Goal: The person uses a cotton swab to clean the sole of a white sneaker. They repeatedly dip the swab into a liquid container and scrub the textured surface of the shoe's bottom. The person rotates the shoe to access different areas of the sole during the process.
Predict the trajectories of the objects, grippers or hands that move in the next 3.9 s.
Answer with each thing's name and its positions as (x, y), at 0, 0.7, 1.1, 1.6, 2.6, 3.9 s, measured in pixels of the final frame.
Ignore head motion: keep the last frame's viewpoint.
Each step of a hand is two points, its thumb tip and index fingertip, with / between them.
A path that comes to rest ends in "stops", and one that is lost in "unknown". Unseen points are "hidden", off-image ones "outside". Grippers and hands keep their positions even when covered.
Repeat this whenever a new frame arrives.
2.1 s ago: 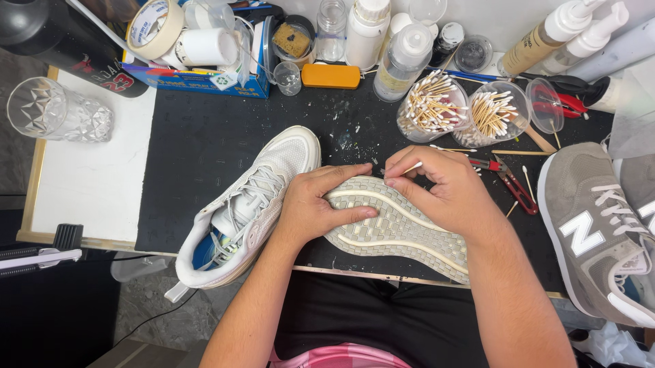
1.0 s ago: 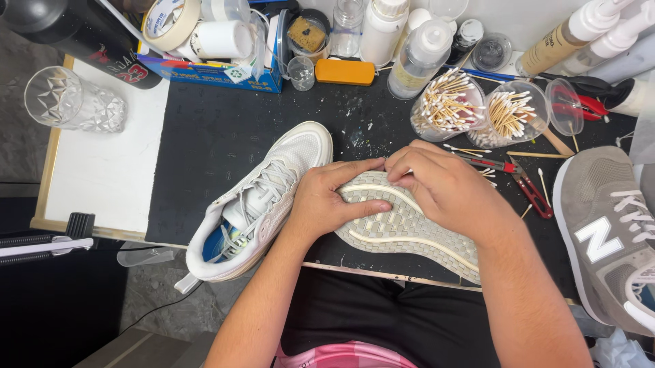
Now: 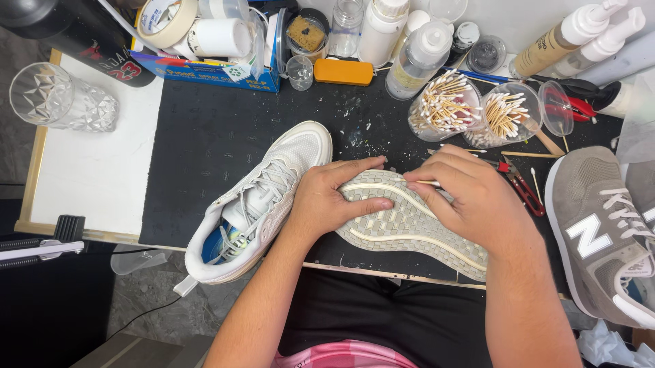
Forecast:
right hand: (415, 191)/(411, 178) (404, 190)/(410, 185) (409, 196)/(415, 192) (402, 197)/(411, 190) (418, 194)/(417, 188) (412, 186)/(411, 178)

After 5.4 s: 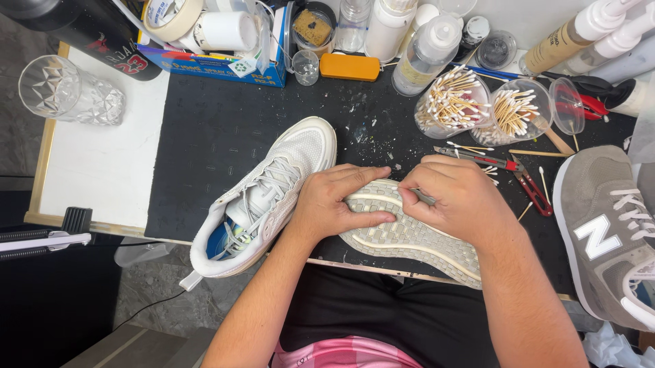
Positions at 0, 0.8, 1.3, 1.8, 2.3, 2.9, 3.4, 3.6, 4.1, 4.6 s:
white sneaker with grey textured sole: (420, 230) (419, 228) (418, 228) (419, 230) (421, 229) (422, 230) (421, 230) (422, 229) (453, 235) (475, 256)
wooden cotton swab: (411, 188) (414, 180) (409, 184) hidden hidden (415, 185) (424, 185) (427, 178) (485, 217) (479, 232)
left hand: (391, 219)/(386, 171) (392, 219)/(387, 170) (392, 219)/(386, 170) (392, 219)/(386, 171) (392, 218)/(387, 170) (393, 220)/(388, 171) (394, 220)/(387, 171) (396, 217)/(389, 170) (439, 224)/(418, 179) (456, 266)/(448, 204)
right hand: (403, 194)/(411, 189) (407, 188)/(413, 183) (400, 194)/(408, 189) (401, 195)/(409, 189) (407, 188)/(415, 184) (404, 194)/(411, 187) (411, 193)/(421, 187) (418, 185)/(425, 180) (464, 215)/(468, 210) (465, 228)/(478, 227)

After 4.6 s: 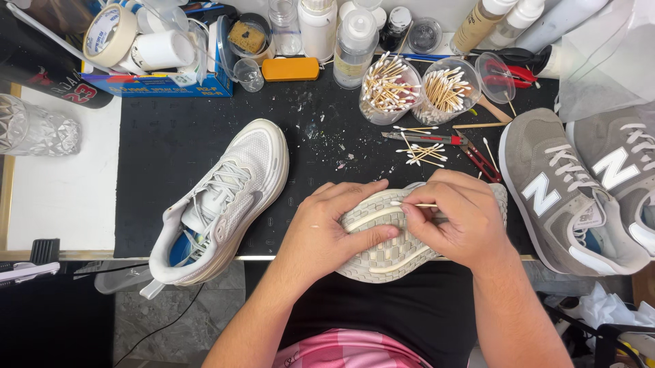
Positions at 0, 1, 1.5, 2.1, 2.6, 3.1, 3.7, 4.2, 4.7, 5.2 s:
white sneaker with grey textured sole: (414, 228) (410, 230) (407, 228) (405, 227) (368, 203) (362, 201) stops
wooden cotton swab: (418, 204) (403, 208) (399, 208) (413, 205) (374, 146) (332, 131) (326, 141) (335, 141) (334, 145) (334, 148)
left hand: (397, 239)/(386, 183) (387, 240)/(380, 185) (386, 240)/(377, 184) (383, 238)/(376, 184) (332, 199)/(332, 156) (329, 190)/(326, 156) stops
right hand: (406, 204)/(415, 200) (392, 213)/(399, 204) (390, 215)/(396, 207) (396, 207)/(400, 200) (360, 153)/(376, 120) (324, 146)/(317, 99) (326, 152)/(318, 133) (332, 152)/(330, 135) (331, 152)/(331, 138) (331, 153)/(332, 142)

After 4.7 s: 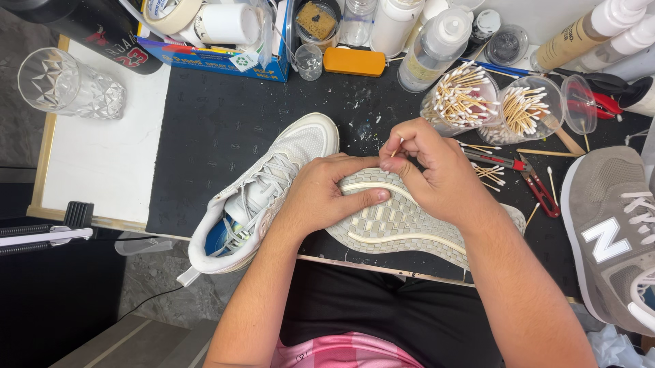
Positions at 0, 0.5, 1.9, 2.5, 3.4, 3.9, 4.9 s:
wooden cotton swab: (395, 153) (396, 157) (393, 155) (389, 172) (413, 147) (427, 131) (509, 247)
left hand: (388, 202)/(383, 165) (388, 199)/(384, 163) (387, 198)/(383, 163) (387, 198)/(385, 162) (388, 197)/(384, 162) (389, 198)/(391, 160) (412, 202)/(421, 173)
right hand: (390, 160)/(394, 146) (390, 161)/(396, 151) (389, 166)/(385, 160) (381, 182)/(372, 173) (396, 163)/(395, 153) (428, 127)/(432, 112) (507, 252)/(517, 260)

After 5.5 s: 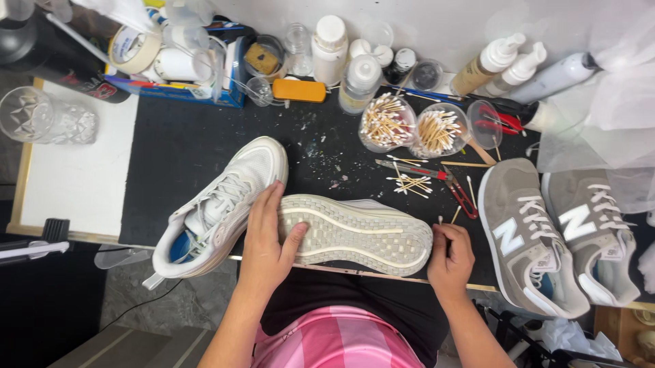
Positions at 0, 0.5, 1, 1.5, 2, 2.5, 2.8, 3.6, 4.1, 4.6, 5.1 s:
white sneaker with grey textured sole: (353, 236) (361, 228) (338, 250) (307, 270) (309, 287) (332, 293) (332, 286) (335, 279) stops
wooden cotton swab: (441, 225) (425, 236) (408, 246) (392, 257) hidden hidden hidden hidden hidden hidden hidden
wooden cotton swab: hidden hidden hidden hidden hidden (417, 191) (416, 196) (447, 195) (405, 193) (424, 122) (393, 58)
left hand: (307, 222)/(278, 184) (311, 222)/(286, 189) (302, 229)/(281, 196) (318, 259)/(322, 205) (322, 279)/(317, 221) (352, 245)/(341, 216) (322, 196)/(327, 197) (313, 211)/(329, 200) (346, 84)/(336, 58) (324, 185)/(315, 179) (316, 203)/(311, 193)
right hand: (439, 232)/(437, 227) (445, 217)/(430, 204) (417, 266)/(403, 254) (395, 266)/(389, 258) (392, 129)/(394, 122) (420, 197)/(426, 191) (424, 204)/(431, 201) (449, 201)/(452, 192) (407, 199)/(411, 199) (417, 123)/(427, 122) (391, 55)/(402, 58)

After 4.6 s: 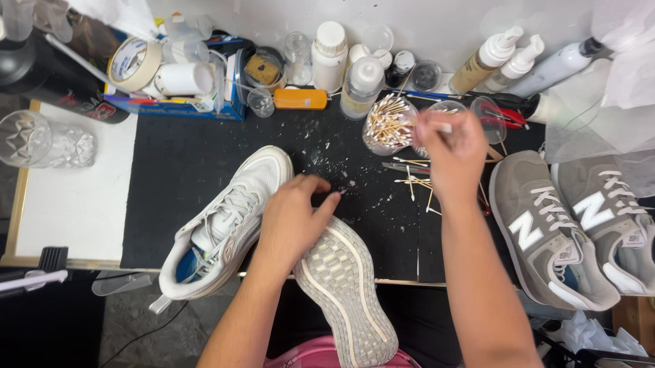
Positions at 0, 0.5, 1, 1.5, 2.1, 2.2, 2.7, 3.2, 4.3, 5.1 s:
wooden cotton swab: (430, 126) (395, 66) (392, 66) (392, 212) (398, 232) (396, 229) (394, 223) (394, 226) (401, 226) (394, 228)
left hand: (336, 193)/(326, 188) (329, 211)/(323, 202) (339, 207)/(337, 196) (347, 213)/(346, 202) (359, 214)/(358, 207) (360, 215)/(357, 208) (364, 208)/(356, 206) stops
right hand: (423, 127)/(433, 126) (393, 63)/(404, 66) (390, 59)/(402, 66) (389, 216)/(392, 208) (390, 235)/(397, 228) (388, 233)/(394, 225) (386, 229)/(388, 222) (386, 232)/(389, 226) (395, 230)/(397, 224) (386, 231)/(390, 227)

